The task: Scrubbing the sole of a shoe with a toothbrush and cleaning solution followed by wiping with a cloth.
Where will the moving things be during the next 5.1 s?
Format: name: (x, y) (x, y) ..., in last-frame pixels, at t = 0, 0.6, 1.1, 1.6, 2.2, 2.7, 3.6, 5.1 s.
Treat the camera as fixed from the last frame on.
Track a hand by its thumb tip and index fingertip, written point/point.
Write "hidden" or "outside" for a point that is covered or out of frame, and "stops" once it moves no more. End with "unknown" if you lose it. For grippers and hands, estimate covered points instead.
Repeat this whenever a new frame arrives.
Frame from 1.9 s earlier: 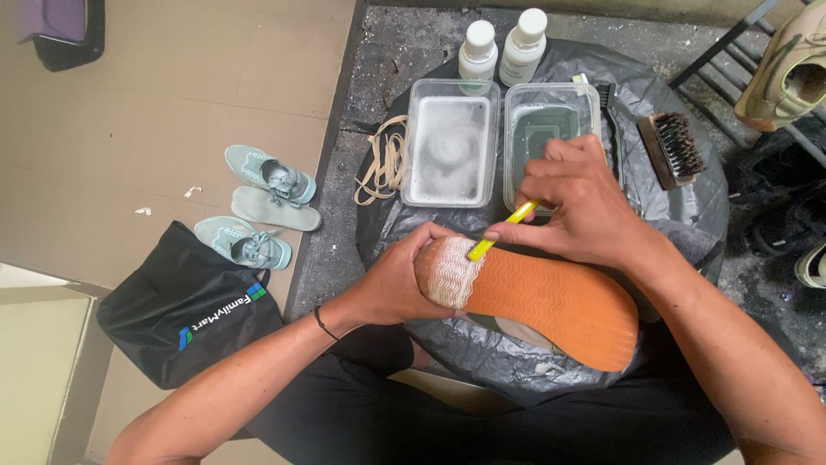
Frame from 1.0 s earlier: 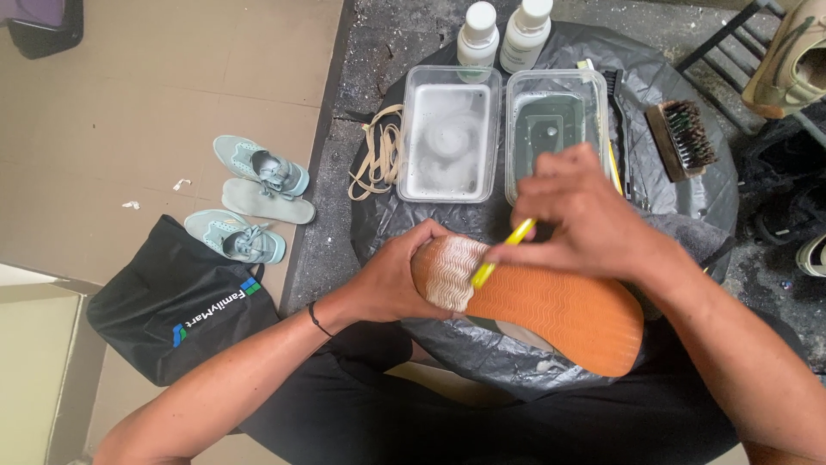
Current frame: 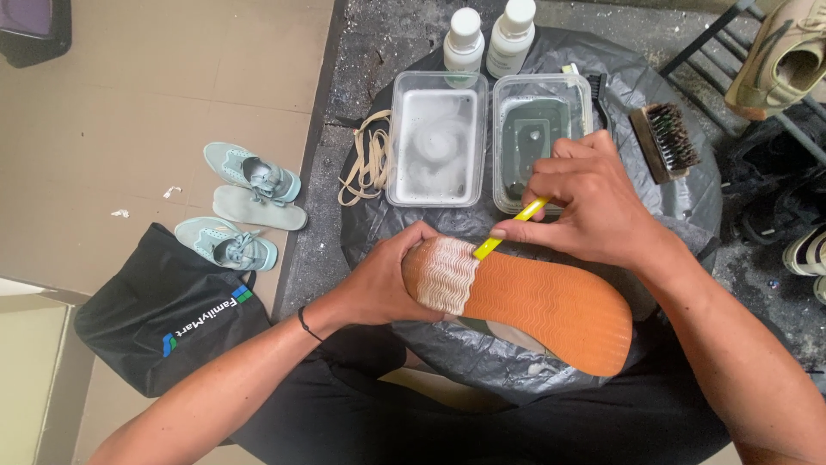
shoe with orange sole: (520, 301) (522, 301) (521, 306) (519, 300) (518, 300) (517, 317) (519, 316) (524, 299)
yellow toothbrush: (512, 226) (505, 248) (488, 269) (496, 220) (475, 234) (449, 283) (443, 289) (498, 231)
right hand: (495, 232)/(540, 218) (487, 262)/(522, 244) (465, 285)/(499, 261) (475, 234)/(517, 216) (454, 245)/(496, 236) (425, 287)/(475, 277) (420, 292)/(465, 282) (474, 237)/(520, 233)

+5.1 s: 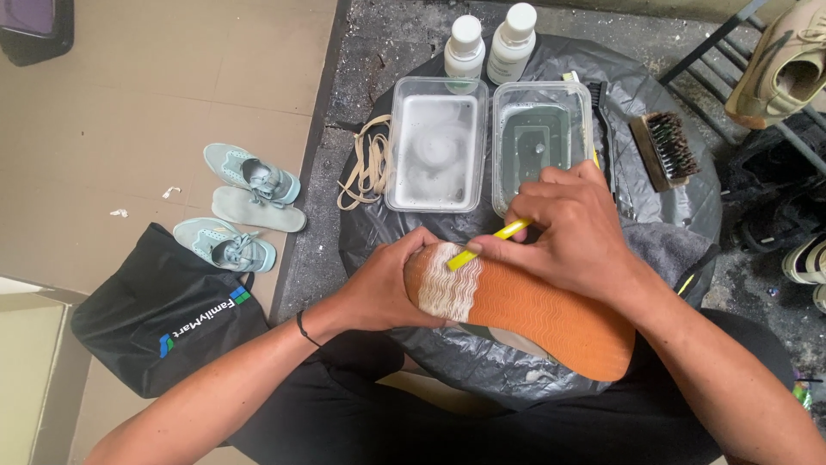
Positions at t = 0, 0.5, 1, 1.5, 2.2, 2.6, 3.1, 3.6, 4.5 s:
shoe with orange sole: (523, 306) (525, 311) (525, 309) (525, 302) (525, 302) (527, 310) (524, 305) (520, 326) (520, 324)
yellow toothbrush: (497, 238) (491, 275) (507, 262) (519, 242) (517, 231) (493, 268) (490, 236) (456, 295) (461, 278)
right hand: (472, 244)/(519, 240) (469, 285)/(508, 274) (485, 282)/(517, 259) (504, 263)/(536, 243) (497, 243)/(544, 228) (468, 288)/(505, 269) (471, 249)/(508, 239) (429, 301)/(484, 284) (430, 292)/(486, 279)

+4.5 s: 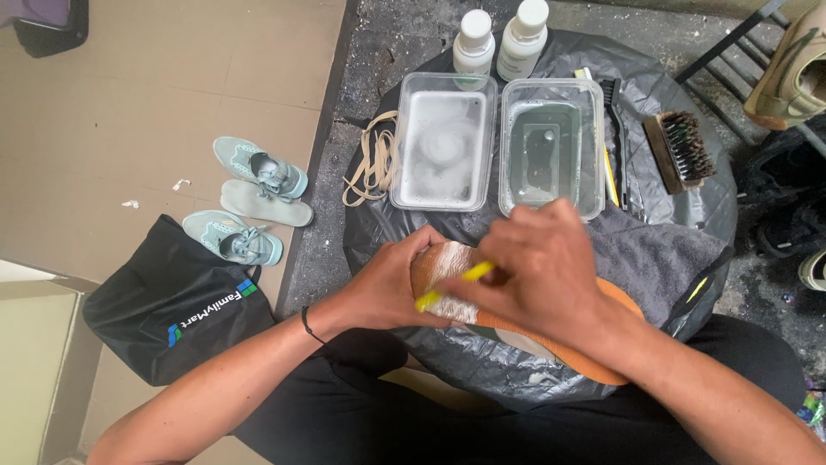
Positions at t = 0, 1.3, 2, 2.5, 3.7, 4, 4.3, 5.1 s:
shoe with orange sole: (523, 327) (524, 324) (533, 314) (533, 309) (534, 303) (534, 305) (530, 306) (522, 325)
yellow toothbrush: (465, 279) (494, 296) (517, 281) (524, 271) (525, 233) (517, 240) (502, 244) (462, 290)
right hand: (433, 292)/(490, 280) (467, 308)/(522, 283) (491, 292)/(534, 279) (497, 284)/(546, 270) (502, 237)/(557, 234) (495, 249)/(541, 237) (481, 258)/(519, 246) (434, 298)/(491, 291)

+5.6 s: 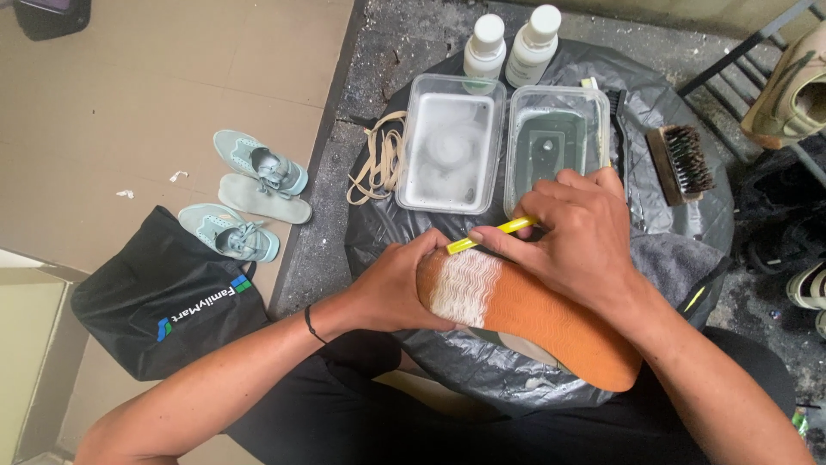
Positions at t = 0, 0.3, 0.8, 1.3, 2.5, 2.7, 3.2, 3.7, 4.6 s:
shoe with orange sole: (530, 313) (531, 313) (532, 331) (537, 310) (539, 312) (534, 321) (538, 309) (530, 328) (528, 328)
yellow toothbrush: (497, 232) (496, 241) (483, 304) (527, 236) (534, 258) (520, 292) (535, 244) (500, 295) (473, 292)
right hand: (474, 233)/(534, 238) (472, 249)/(520, 243) (457, 311)/(506, 294) (505, 237)/(560, 243) (511, 273)/(541, 259) (494, 304)/(545, 285) (509, 249)/(560, 243) (479, 307)/(516, 290) (449, 298)/(505, 294)

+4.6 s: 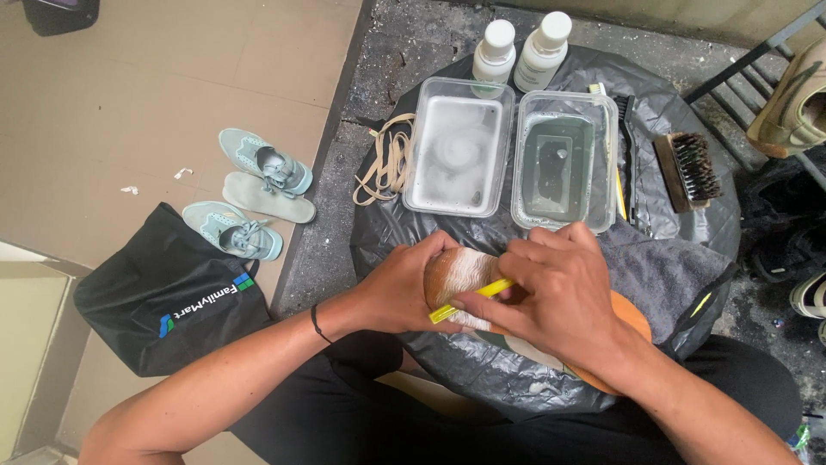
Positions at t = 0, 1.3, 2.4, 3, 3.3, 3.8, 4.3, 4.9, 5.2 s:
shoe with orange sole: (533, 332) (534, 329) (536, 314) (536, 318) (534, 321) (537, 323) (542, 315) (542, 324) (542, 326)
yellow toothbrush: (479, 294) (466, 300) (504, 234) (502, 255) (504, 275) (519, 277) (540, 261) (539, 289) (540, 291)
right hand: (455, 299)/(511, 297) (438, 306)/(499, 289) (480, 232)/(538, 237) (477, 267)/(523, 262) (479, 286)/(524, 279) (491, 284)/(544, 286) (518, 267)/(572, 267) (517, 302)/(554, 293) (516, 302)/(563, 291)

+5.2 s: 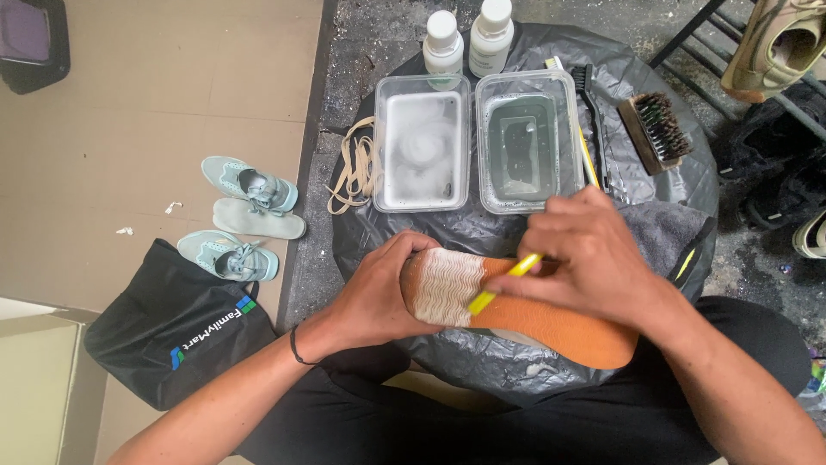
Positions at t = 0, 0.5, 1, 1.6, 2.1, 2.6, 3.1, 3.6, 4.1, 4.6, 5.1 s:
yellow toothbrush: (511, 276) (508, 260) (510, 262) (496, 297) (513, 238) (505, 286) (518, 255) (504, 281) (507, 250) (503, 254) (482, 293)
right hand: (488, 291)/(534, 273) (485, 279)/(529, 253) (489, 285)/(521, 255) (477, 324)/(519, 287) (497, 262)/(535, 235) (492, 315)/(520, 282) (506, 280)/(531, 250) (490, 308)/(512, 283) (487, 272)/(525, 249) (484, 279)/(513, 255) (459, 313)/(496, 286)

